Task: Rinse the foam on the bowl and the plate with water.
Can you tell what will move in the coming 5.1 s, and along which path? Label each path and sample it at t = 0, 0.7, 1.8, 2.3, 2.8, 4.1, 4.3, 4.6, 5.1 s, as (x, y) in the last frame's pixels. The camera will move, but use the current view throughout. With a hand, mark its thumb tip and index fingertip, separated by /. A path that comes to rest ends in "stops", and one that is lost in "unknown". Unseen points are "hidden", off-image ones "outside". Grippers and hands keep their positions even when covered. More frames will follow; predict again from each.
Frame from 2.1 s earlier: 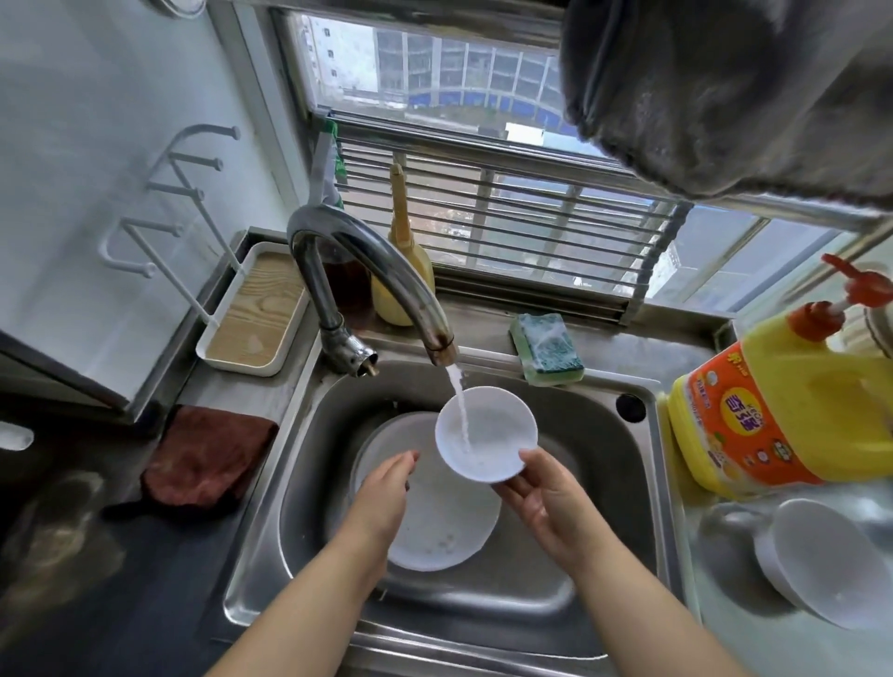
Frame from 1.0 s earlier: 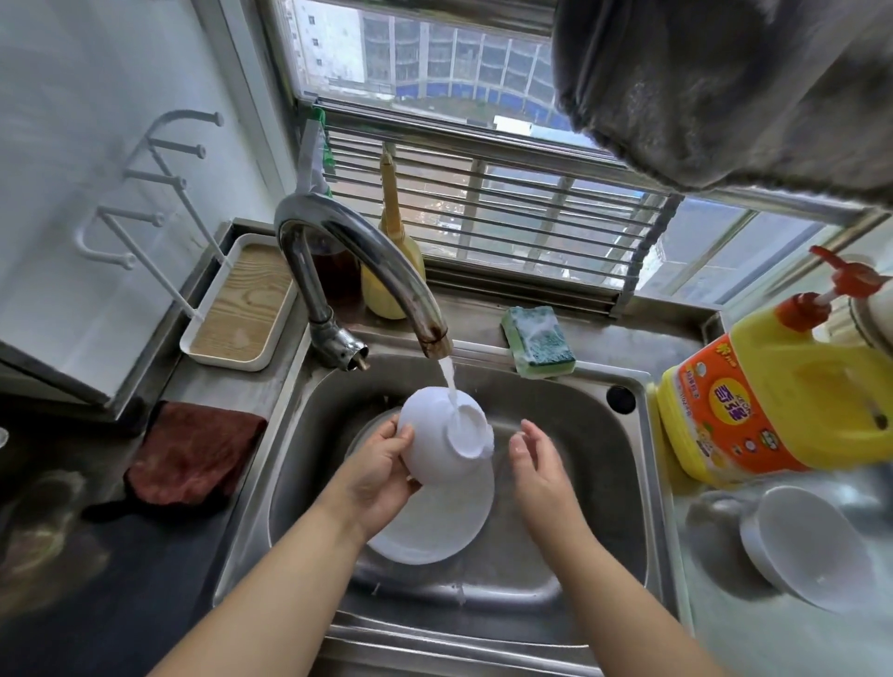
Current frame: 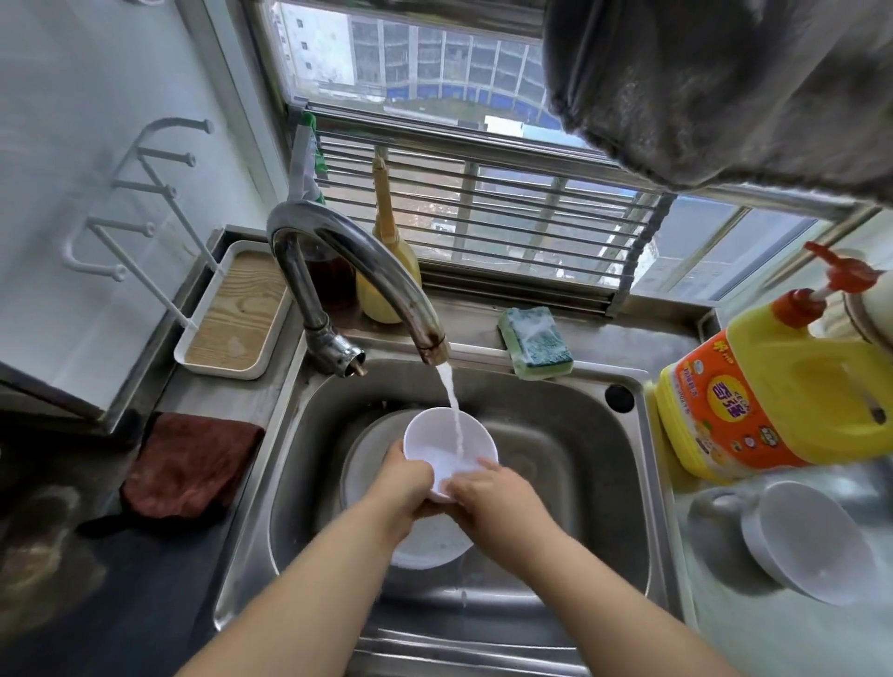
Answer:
small white bowl: (449, 451) (445, 467) (445, 471) (451, 471) (455, 451) (538, 518) (557, 538) (733, 546) (783, 518)
left hand: (422, 490)/(437, 448) (421, 492)/(430, 457) (421, 480)/(429, 467) (423, 480)/(429, 458) (411, 410)/(457, 442) (487, 501)/(492, 496) (503, 514)/(514, 512) (544, 518)/(557, 525) (551, 518)/(558, 528)
right hand: (454, 518)/(457, 524) (456, 515)/(457, 506) (467, 530)/(477, 515) (454, 517)/(472, 502) (454, 440)/(466, 459) (589, 509)/(571, 518) (622, 534)/(602, 536) (850, 588)/(835, 602) (803, 579)/(797, 580)

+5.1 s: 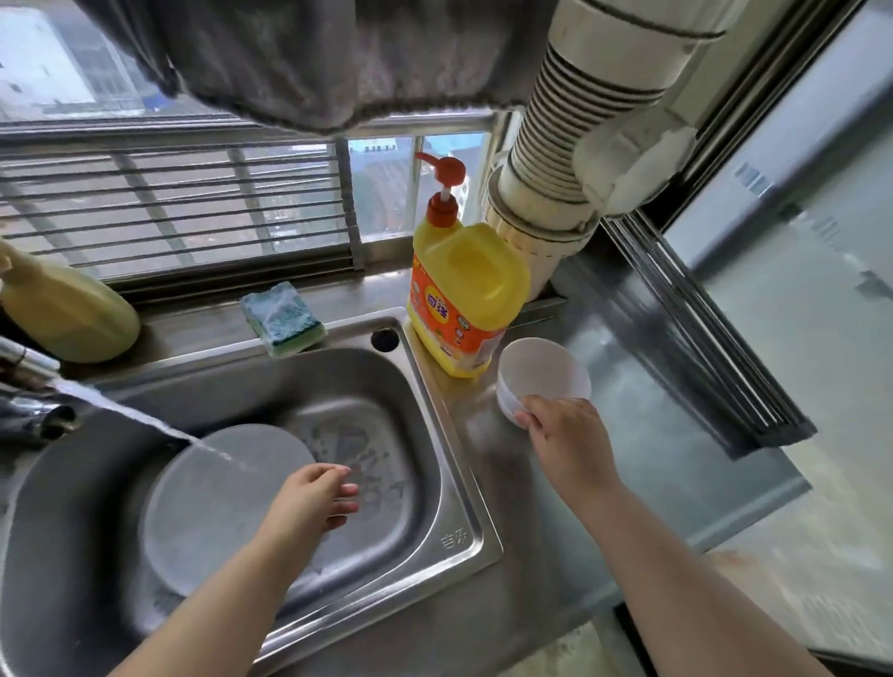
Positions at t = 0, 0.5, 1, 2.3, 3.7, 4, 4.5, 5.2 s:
white plate: (230, 508) (230, 508) (230, 508) (263, 496) (288, 442) (274, 429) (211, 468) (221, 463)
left hand: (342, 472)/(351, 477) (268, 487)/(278, 490) (166, 538)/(172, 539) (149, 553)/(159, 547) (237, 509)/(240, 480) (195, 463)/(196, 442) (182, 524)/(180, 494) (202, 513)/(194, 480)
right hand: (528, 419)/(527, 423) (368, 441)/(364, 418) (310, 490)/(335, 478) (319, 472)/(329, 468) (325, 479)/(338, 454) (359, 443)/(350, 442) (243, 529)/(263, 463) (303, 537)/(271, 495)

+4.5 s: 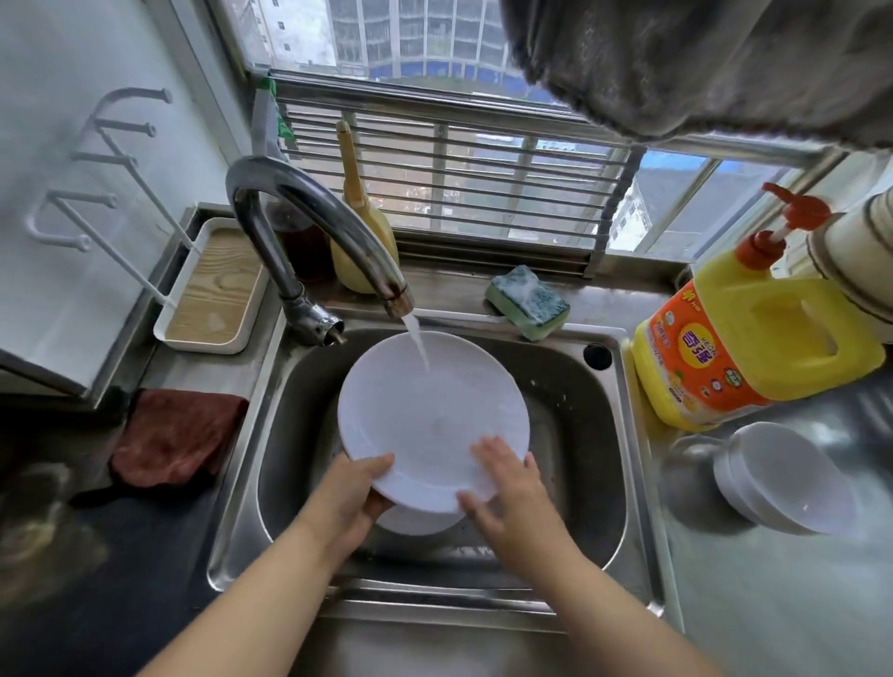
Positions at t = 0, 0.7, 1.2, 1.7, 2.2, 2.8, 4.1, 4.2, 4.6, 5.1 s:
white plate: (434, 420) (437, 418) (442, 436) (434, 419) (414, 387) (414, 448) (472, 383) (454, 384) (387, 421) (453, 469)
left hand: (397, 457)/(399, 430) (416, 455)/(411, 423) (398, 463)/(403, 437) (366, 384)/(406, 405) (334, 393)/(338, 395) (359, 418)/(371, 401) (386, 371)/(405, 346) (367, 370)/(383, 343) (296, 415)/(310, 382) (358, 478)/(372, 449)
right hand: (452, 487)/(470, 433) (475, 513)/(461, 463) (497, 508)/(481, 459) (467, 435)/(496, 439) (477, 389)/(466, 389) (453, 447)/(437, 453) (541, 419)/(537, 409) (520, 420)/(512, 411) (465, 443)/(451, 438) (546, 476)/(527, 461)

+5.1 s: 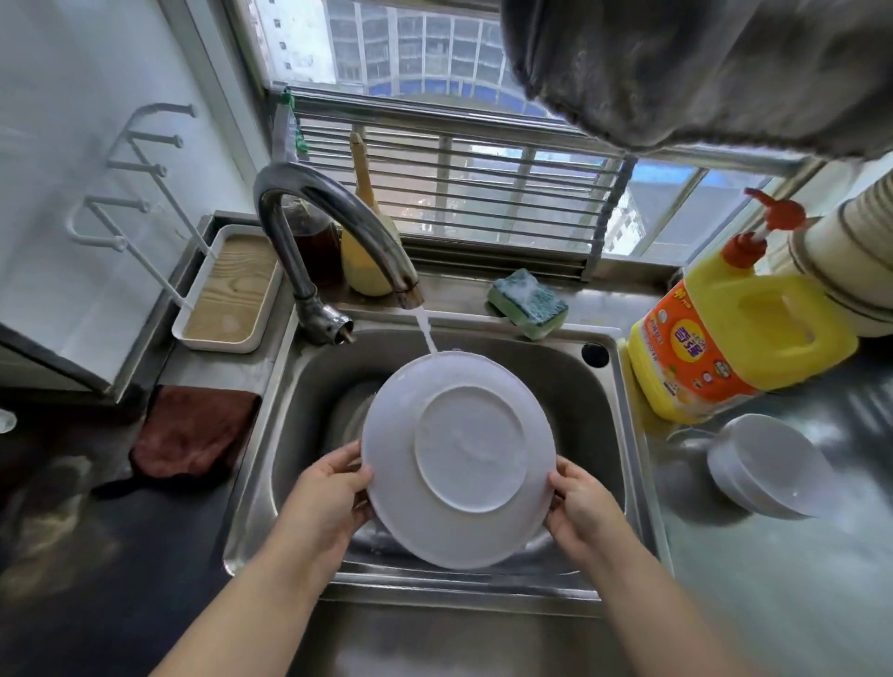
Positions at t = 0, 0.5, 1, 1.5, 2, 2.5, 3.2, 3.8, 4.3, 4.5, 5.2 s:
white plate: (459, 459) (485, 423) (425, 400) (443, 474) (509, 446) (449, 435) (458, 438) (518, 444) (569, 467) (601, 499) (742, 481)
left hand: (369, 467)/(382, 441) (402, 429)/(418, 406) (347, 388)/(359, 377) (353, 467)/(368, 455) (453, 437)/(448, 429) (397, 461)/(412, 441) (404, 456)/(412, 434) (410, 456)/(404, 454) (474, 393)/(512, 454) (546, 451)/(552, 461) (708, 444)/(702, 428)
right hand: (547, 467)/(529, 454) (575, 448)/(563, 429) (502, 425)/(489, 404) (531, 433)/(506, 444) (570, 393)/(559, 414) (500, 484)/(470, 454) (484, 478)/(491, 474) (599, 428)/(585, 444) (686, 502)/(704, 528) (735, 573)/(717, 580) outside/(882, 560)

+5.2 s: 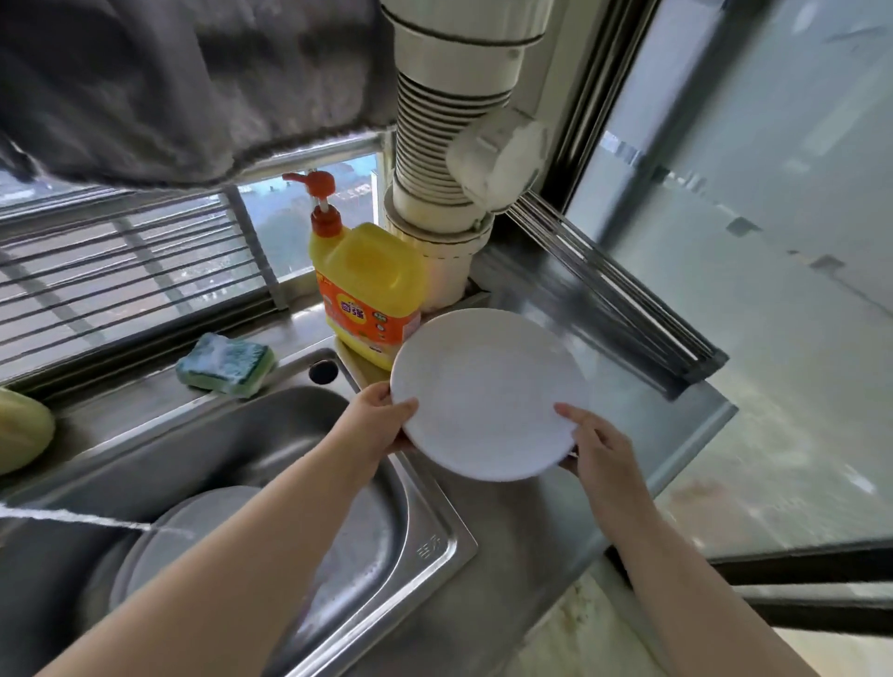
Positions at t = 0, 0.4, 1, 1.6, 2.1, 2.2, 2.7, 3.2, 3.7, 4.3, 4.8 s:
white plate: (490, 394) (480, 382) (507, 367) stops
white plate: (209, 558) (209, 558) (209, 558) (231, 570) (205, 586) (211, 589) (189, 540) (194, 534) (208, 522) (192, 521) (217, 477)
left hand: (416, 399)/(413, 387) (414, 387)/(409, 383) (217, 570)/(224, 570) (100, 667)/(105, 660) (108, 666)/(107, 656) (106, 671)/(110, 662) (116, 623)/(132, 607) (143, 605)/(137, 584) (176, 611)/(149, 575) (144, 597)/(118, 576) (192, 592)/(159, 566)
right hand: (574, 431)/(550, 407) (548, 408)/(567, 361) (313, 494)/(303, 478) (297, 540)/(312, 537) (286, 544)/(275, 560) (295, 538)/(276, 554) (271, 525)/(266, 521) (243, 542)/(242, 523) (240, 572)/(235, 547) (266, 539)/(257, 515) (263, 536)/(250, 500)

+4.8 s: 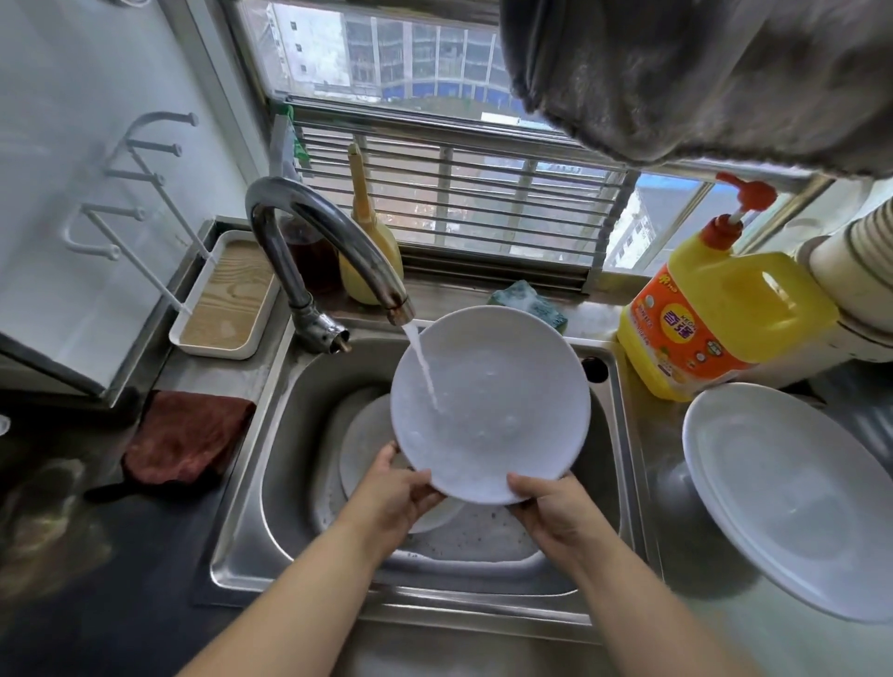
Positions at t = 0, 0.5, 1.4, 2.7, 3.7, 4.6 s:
white plate: (490, 405) (440, 400) (534, 440) (483, 453) (429, 427) (463, 459)
left hand: (435, 475)/(415, 436) (362, 441)/(379, 408) (445, 502)/(452, 487) (402, 517)/(393, 497) (358, 454)/(359, 429) (386, 457)/(401, 438)
right hand: (501, 477)/(504, 440) (484, 461)/(477, 463) (601, 454)/(606, 448) (541, 440)/(537, 444) (520, 419)/(502, 411) (537, 480)/(519, 471)

